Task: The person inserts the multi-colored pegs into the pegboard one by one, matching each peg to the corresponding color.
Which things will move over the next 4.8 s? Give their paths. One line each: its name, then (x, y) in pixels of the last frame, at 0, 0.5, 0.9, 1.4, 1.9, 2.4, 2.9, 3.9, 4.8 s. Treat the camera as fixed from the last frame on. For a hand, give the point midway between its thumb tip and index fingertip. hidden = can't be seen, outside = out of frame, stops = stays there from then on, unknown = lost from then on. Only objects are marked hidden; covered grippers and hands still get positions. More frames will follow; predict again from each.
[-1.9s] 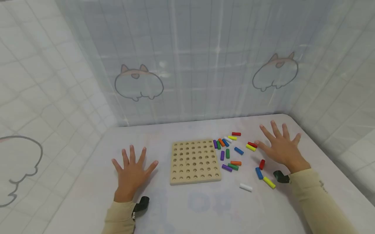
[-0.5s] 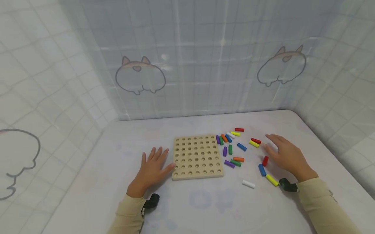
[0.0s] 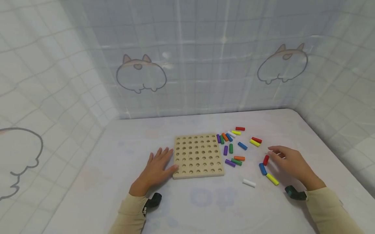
yellow peg: (272, 179) (272, 179) (272, 179) (271, 177) (267, 173) (264, 166) (259, 157) (237, 142) (224, 136)
right hand: (265, 153) (264, 168) (264, 177) (264, 178) (262, 176) (259, 166) (253, 156) (232, 141) (220, 136)

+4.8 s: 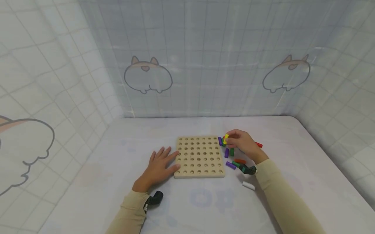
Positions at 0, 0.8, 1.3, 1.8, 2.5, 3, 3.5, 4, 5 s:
yellow peg: (226, 139) (220, 136) (218, 135) (216, 136) stops
right hand: (221, 139) (215, 135) (214, 134) (212, 136) (211, 136) (211, 136) (219, 132) (234, 135) (254, 139)

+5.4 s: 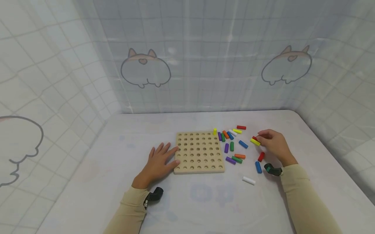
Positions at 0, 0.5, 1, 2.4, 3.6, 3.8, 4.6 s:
yellow peg: (255, 142) (254, 142) (251, 141) (254, 136) (235, 128) (233, 127) (222, 123)
right hand: (254, 137) (251, 140) (248, 142) (250, 133) (231, 126) (228, 125) (218, 121)

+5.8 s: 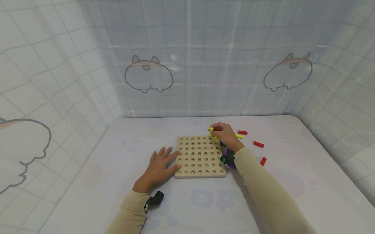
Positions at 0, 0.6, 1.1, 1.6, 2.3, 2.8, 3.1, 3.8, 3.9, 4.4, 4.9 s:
right hand: (206, 130) (204, 133) (204, 134) (204, 135) (205, 133) (217, 126) (224, 124) (237, 126) (236, 128) (234, 133) (233, 134)

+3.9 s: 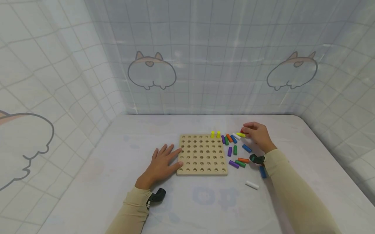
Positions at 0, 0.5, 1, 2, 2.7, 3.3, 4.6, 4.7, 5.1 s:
yellow peg: (241, 135) (239, 134) (239, 133) (239, 124) (231, 124) (223, 124) (210, 129) stops
right hand: (239, 127) (236, 133) (236, 133) (237, 119) (228, 121) (218, 122) (204, 129) stops

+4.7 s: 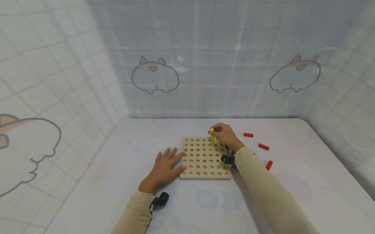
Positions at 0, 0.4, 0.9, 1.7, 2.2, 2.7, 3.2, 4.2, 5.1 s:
right hand: (206, 132) (204, 133) (203, 135) (203, 136) (203, 136) (221, 125) (237, 134) (249, 157) (247, 182)

